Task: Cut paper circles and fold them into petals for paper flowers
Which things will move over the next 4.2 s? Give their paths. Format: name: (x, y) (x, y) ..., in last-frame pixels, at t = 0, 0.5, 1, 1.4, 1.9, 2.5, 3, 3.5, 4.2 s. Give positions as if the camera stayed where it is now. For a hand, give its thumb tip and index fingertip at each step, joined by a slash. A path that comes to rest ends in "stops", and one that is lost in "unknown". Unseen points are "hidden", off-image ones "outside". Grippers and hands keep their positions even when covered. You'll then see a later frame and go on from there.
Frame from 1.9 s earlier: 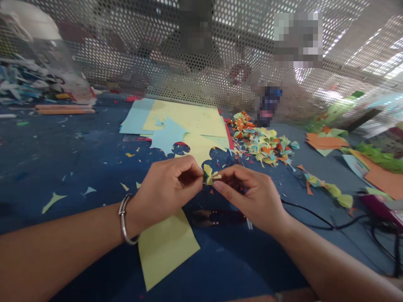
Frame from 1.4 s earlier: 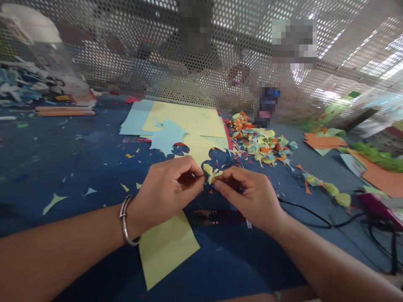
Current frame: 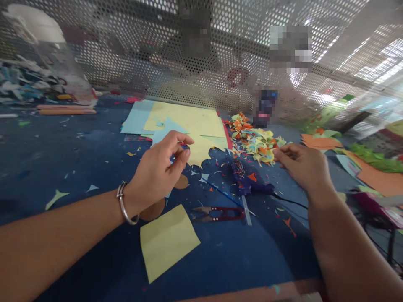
small yellow paper square: (168, 241) (168, 241) (170, 252) (136, 229) (152, 187) (140, 179) (140, 172) (140, 185) (140, 185)
large brown cardboard circle template: (153, 210) (153, 210) (153, 210) (153, 210) (153, 210) (153, 210) (153, 210) (103, 185) (220, 204)
dark red thread snips: (219, 214) (219, 214) (219, 214) (219, 214) (216, 215) (214, 218) (216, 230) stops
left hand: (190, 152)/(191, 145) (184, 180)/(179, 173) (187, 232)/(186, 219) (146, 195)/(147, 205) (146, 189)/(155, 182) (131, 171)/(150, 160) (153, 159)/(145, 149) (129, 185)/(138, 163) (217, 210)/(214, 196)
right hand: (275, 152)/(275, 156) (252, 172)/(252, 176) (236, 200)/(236, 204) (235, 201)/(236, 205) (230, 209)/(234, 217) (230, 210)/(234, 216) (228, 213)/(233, 219) (227, 213)/(233, 220) (226, 202)/(225, 207)

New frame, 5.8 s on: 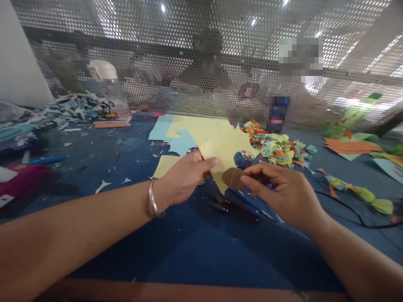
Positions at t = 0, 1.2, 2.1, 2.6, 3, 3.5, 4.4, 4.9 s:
large brown cardboard circle template: (234, 178) (226, 179) (225, 180) (225, 180) (225, 181) (223, 179) (205, 157) (205, 160)
yellow paper sheet with scalloped cutouts: (219, 148) (208, 157) (207, 158) (207, 157) (208, 158) (206, 155) (195, 132) (194, 136)
left hand: (220, 160)/(229, 163) (228, 178)/(236, 182) (214, 170)/(228, 169) (218, 175)/(229, 173) (220, 178)/(227, 172) (230, 182)/(229, 201) (211, 156)/(210, 160) (213, 158)/(210, 162)
right hand: (243, 179)/(242, 183) (229, 191)/(229, 170) (226, 189)/(231, 169) (224, 189)/(228, 170) (226, 190)/(230, 171) (225, 186)/(231, 168) (238, 188)/(239, 191) (232, 214)/(234, 207)

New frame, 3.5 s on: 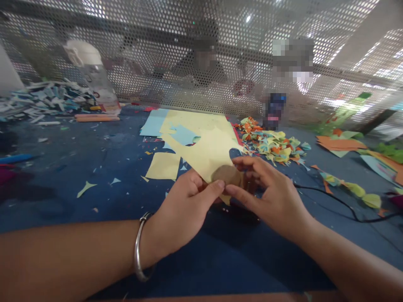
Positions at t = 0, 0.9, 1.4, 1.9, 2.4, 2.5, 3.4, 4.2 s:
large brown cardboard circle template: (225, 179) (204, 155) (205, 157) (207, 158) (209, 160) (211, 161) (225, 173) (222, 174)
yellow paper sheet with scalloped cutouts: (208, 152) (195, 125) (194, 129) (188, 134) (183, 140) (184, 142) (189, 154) (200, 147)
dark red thread snips: (233, 210) (233, 210) (232, 208) (246, 194) (240, 169) (240, 170) stops
left hand: (234, 183)/(234, 204) (212, 154)/(210, 158) (214, 156)/(210, 160) unknown
right hand: (227, 186)/(232, 166) (240, 187)/(240, 191) (233, 215)/(235, 207) (239, 197)/(249, 198) (243, 168)/(241, 183) (243, 168)/(243, 185) (244, 167)/(253, 189) (244, 168)/(252, 190)

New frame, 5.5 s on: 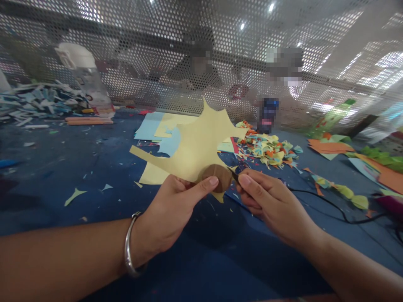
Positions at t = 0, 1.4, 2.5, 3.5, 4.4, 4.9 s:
large brown cardboard circle template: (215, 179) (218, 179) (217, 182) (216, 187) (207, 179) (220, 183)
yellow paper sheet with scalloped cutouts: (198, 145) (196, 149) (208, 146) (217, 151) (207, 144) (226, 150)
dark red thread snips: (236, 176) (236, 177) (235, 178) (235, 181) (235, 185) (242, 178)
left hand: (223, 177)/(224, 183) (224, 179)/(222, 189) (226, 183)/(228, 190) (226, 185)/(225, 192) (219, 179)/(222, 175) (231, 185)/(232, 177)
right hand: (239, 175)/(242, 196) (239, 174)/(245, 197) (238, 177)/(250, 199) (237, 180)/(247, 201) (235, 185)/(243, 200) (224, 190)/(233, 195)

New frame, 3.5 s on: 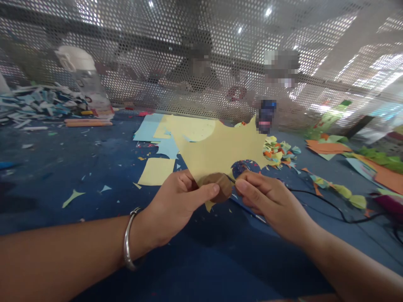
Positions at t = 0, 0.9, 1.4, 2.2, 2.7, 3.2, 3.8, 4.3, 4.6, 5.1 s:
large brown cardboard circle template: (215, 187) (206, 179) (218, 182) (210, 178) (218, 188) stops
yellow paper sheet with scalloped cutouts: (215, 151) (206, 144) (224, 150) (218, 147) (237, 157) (237, 158) (246, 163) (235, 165) (240, 169) (241, 170)
dark red thread snips: (234, 181) (234, 185) (241, 177) (231, 180) (232, 180) (232, 181) (232, 184) (232, 186) (231, 187) (232, 183)
left hand: (225, 184)/(224, 192) (218, 179)/(221, 175) (230, 185)/(231, 177) (223, 176)/(224, 177) (231, 189)/(231, 189) (230, 190)/(226, 186) (230, 192)/(225, 186) (228, 195)/(225, 192) (230, 199)/(227, 195) (230, 193)/(229, 190)
right hand: (236, 180)/(246, 201) (234, 184)/(242, 199) (223, 189)/(232, 195) (233, 178)/(231, 199) (234, 179)/(239, 203) (234, 182)/(241, 205) (234, 184)/(243, 208) (233, 186)/(245, 209) (231, 187)/(245, 209) (234, 185)/(247, 209)

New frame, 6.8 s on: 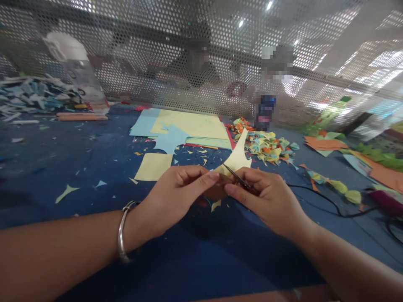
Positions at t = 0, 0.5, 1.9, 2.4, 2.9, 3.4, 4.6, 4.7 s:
yellow paper sheet with scalloped cutouts: (236, 159) (233, 164) (235, 171) (236, 170) (236, 170) (235, 170) (234, 172) (234, 173)
dark red thread snips: (239, 180) (242, 178) (230, 179) (231, 179) (230, 179) (230, 181) (232, 184) (232, 184)
left hand: (223, 174)/(223, 188) (227, 181)/(222, 184) (228, 183)/(231, 183) (229, 187)/(221, 191) (228, 185)/(227, 186) (230, 189)/(226, 197) (231, 197)/(224, 198) (231, 198)/(223, 199)
right hand: (223, 185)/(237, 197) (227, 185)/(240, 197) (231, 178)/(238, 203) (232, 177)/(243, 202) (232, 179)/(247, 204) (232, 181)/(251, 205) (233, 183)/(253, 206) (233, 183)/(254, 206)

